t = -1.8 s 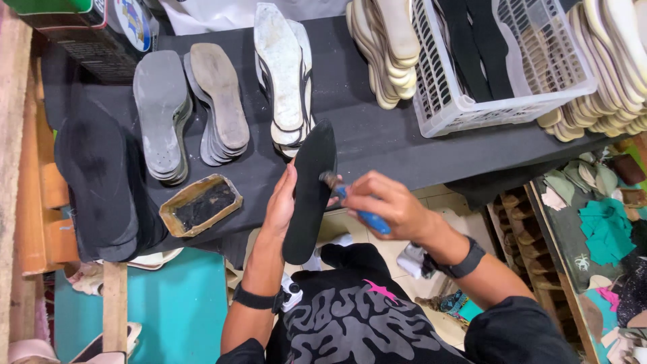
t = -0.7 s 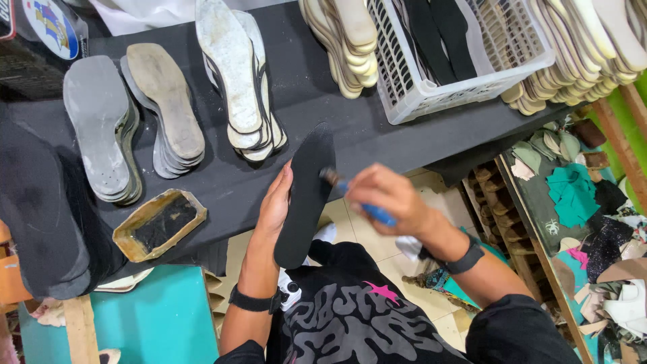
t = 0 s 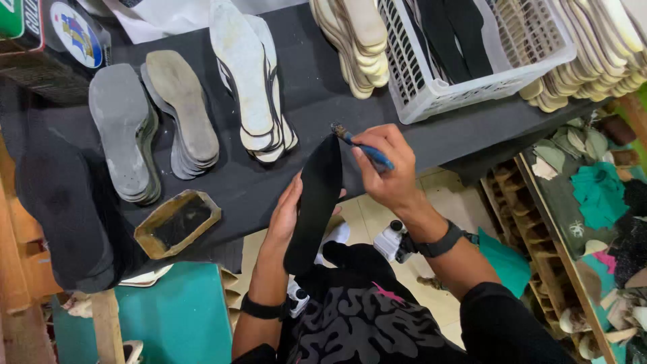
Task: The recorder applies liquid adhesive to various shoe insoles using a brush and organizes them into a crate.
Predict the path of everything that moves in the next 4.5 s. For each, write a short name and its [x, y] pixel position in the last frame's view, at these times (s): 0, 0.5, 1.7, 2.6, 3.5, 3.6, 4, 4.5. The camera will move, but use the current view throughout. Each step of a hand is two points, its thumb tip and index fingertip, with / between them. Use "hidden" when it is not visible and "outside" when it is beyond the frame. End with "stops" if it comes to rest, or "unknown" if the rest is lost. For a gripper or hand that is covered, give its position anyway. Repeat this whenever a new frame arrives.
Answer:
blue-handled glue brush: [362, 147] [337, 192] [357, 152] [373, 107] [356, 202] [340, 227] [305, 263] [202, 185]
black pointed insole: [315, 204] [311, 205] [294, 179] [347, 156] [345, 190] [315, 194] [173, 255] [41, 335]
left hand: [297, 177]/[317, 162] [294, 178]/[305, 167] [271, 153]/[303, 142] [324, 133]/[346, 119] [316, 169]/[328, 142] [276, 185]/[296, 154] [112, 269]/[149, 220] outside/[4, 300]
right hand: [356, 148]/[357, 140] [334, 191]/[333, 181] [347, 160]/[347, 148] [402, 102]/[409, 90] [390, 206]/[395, 202] [372, 247]/[370, 240] [292, 317]/[279, 314] [121, 254]/[108, 250]

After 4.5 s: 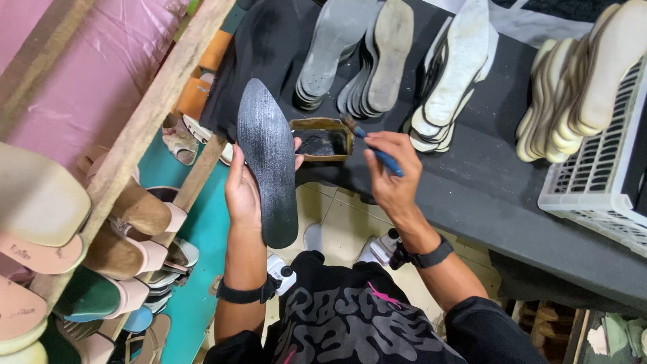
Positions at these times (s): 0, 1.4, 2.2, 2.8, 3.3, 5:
blue-handled glue brush: [372, 145] [338, 139] stops
black pointed insole: [271, 164] [378, 137] outside outside outside hidden
left hand: [233, 145]/[269, 126] [357, 101]/[387, 91] outside outside outside [382, 191]/[387, 177]
right hand: [367, 149]/[370, 140] [407, 177]/[412, 152] outside outside outside outside

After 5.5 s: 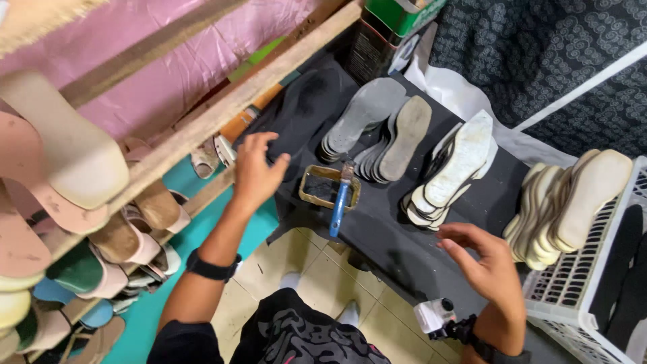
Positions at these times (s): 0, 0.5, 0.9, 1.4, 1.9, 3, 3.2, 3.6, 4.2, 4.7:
blue-handled glue brush: [341, 200] [341, 200] [341, 200] [341, 200] [341, 200] [338, 194] [359, 188] [336, 204] [341, 201] [354, 199]
black pointed insole: [298, 109] [298, 109] [300, 109] [306, 115] [400, 165] [275, 191] [272, 192] [264, 192] [269, 191] [284, 189]
left hand: [284, 156]/[272, 136] [297, 154]/[273, 128] [298, 149]/[272, 124] [310, 143]/[284, 114] [360, 226]/[342, 181] [261, 178]/[287, 171] [258, 178]/[285, 172] [250, 177]/[277, 171] [255, 177]/[281, 175] [255, 166]/[300, 173]
right hand: [448, 242]/[445, 230] [390, 229]/[390, 216] [367, 227]/[367, 217] [360, 223]/[361, 212] [380, 207]/[378, 199] [341, 222]/[323, 206] [349, 208]/[348, 200] [329, 205]/[332, 198] [333, 202]/[336, 196] [354, 203]/[359, 199]

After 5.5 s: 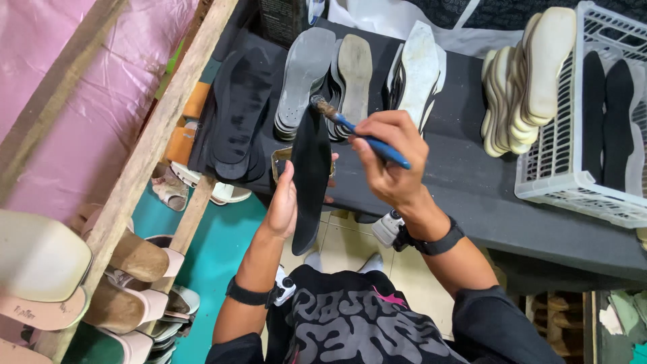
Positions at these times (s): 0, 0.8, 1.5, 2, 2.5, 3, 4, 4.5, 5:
blue-handled glue brush: [359, 133] [336, 153] [371, 149] [363, 214] [360, 205] [394, 167] [380, 167] [400, 179] [379, 243]
black pointed insole: [310, 177] [305, 185] [312, 191] [308, 191] [311, 193] [323, 197] [327, 192] [336, 193] [329, 177]
left hand: [287, 160]/[325, 151] [264, 168]/[320, 166] [283, 165]/[328, 166] [280, 162]/[324, 160] [283, 160]/[325, 155] [295, 163]/[337, 167] [311, 160]/[344, 163] [318, 160]/[353, 162] [308, 147]/[344, 149]
right hand: [359, 136]/[361, 128] [333, 160]/[332, 149] [362, 159]/[364, 148] [360, 223]/[353, 213] [356, 215]/[352, 204] [380, 181]/[383, 171] [370, 181]/[372, 168] [387, 187]/[388, 183] [367, 253]/[368, 242]

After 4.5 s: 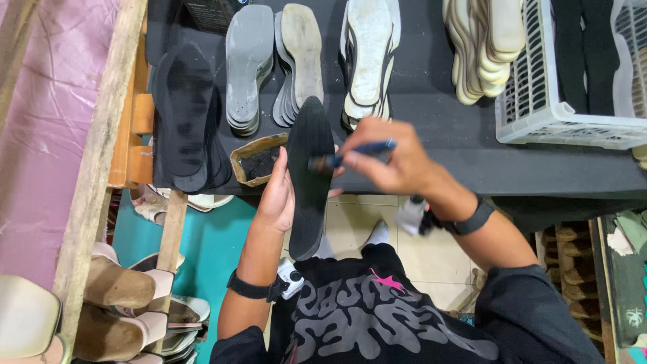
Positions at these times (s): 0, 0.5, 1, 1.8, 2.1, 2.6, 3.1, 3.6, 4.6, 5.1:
blue-handled glue brush: [352, 154] [342, 228] [361, 160] [357, 168] [336, 225] [381, 169] [435, 188] [474, 204] [517, 177] [511, 208]
black pointed insole: [309, 177] [299, 162] [324, 146] [311, 137] [300, 134] [324, 124] [372, 109] [391, 110] [427, 109] [414, 117]
left hand: [280, 148]/[320, 140] [268, 136]/[309, 128] [297, 140]/[334, 136] [285, 134]/[331, 126] [275, 131]/[320, 122] [296, 117]/[345, 111] [343, 102]/[390, 96] [368, 101]/[407, 92] [401, 107]/[443, 90] [385, 119]/[427, 96]
right hand: [347, 164]/[346, 159] [342, 235]/[338, 226] [359, 166]/[361, 159] [354, 180]/[353, 171] [339, 237]/[334, 226] [378, 180]/[381, 170] [445, 191]/[447, 183] [488, 207]/[496, 198] [541, 185]/[550, 176] [534, 214]/[540, 208]

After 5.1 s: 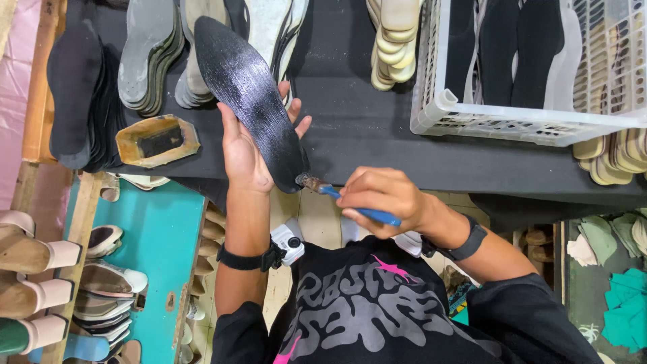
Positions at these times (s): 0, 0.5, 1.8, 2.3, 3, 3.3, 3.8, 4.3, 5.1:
blue-handled glue brush: [348, 200] [325, 216] [148, 106] [153, 116] [159, 126] stops
black pointed insole: [255, 103] [238, 115] [113, 154] [106, 140] [248, 98] [350, 96] [454, 56] outside [479, 7]
left hand: [218, 105]/[266, 81] [201, 122]/[242, 91] [80, 162]/[116, 137] [78, 145]/[114, 128] [216, 87]/[257, 87] [323, 71]/[355, 87] [408, 35]/[417, 55] outside outside
right hand: [344, 207]/[345, 200] [321, 225]/[319, 218] [156, 125]/[125, 111] [178, 157]/[134, 129] [277, 121]/[278, 91] [377, 117]/[390, 82] [497, 53]/[517, 3] outside outside

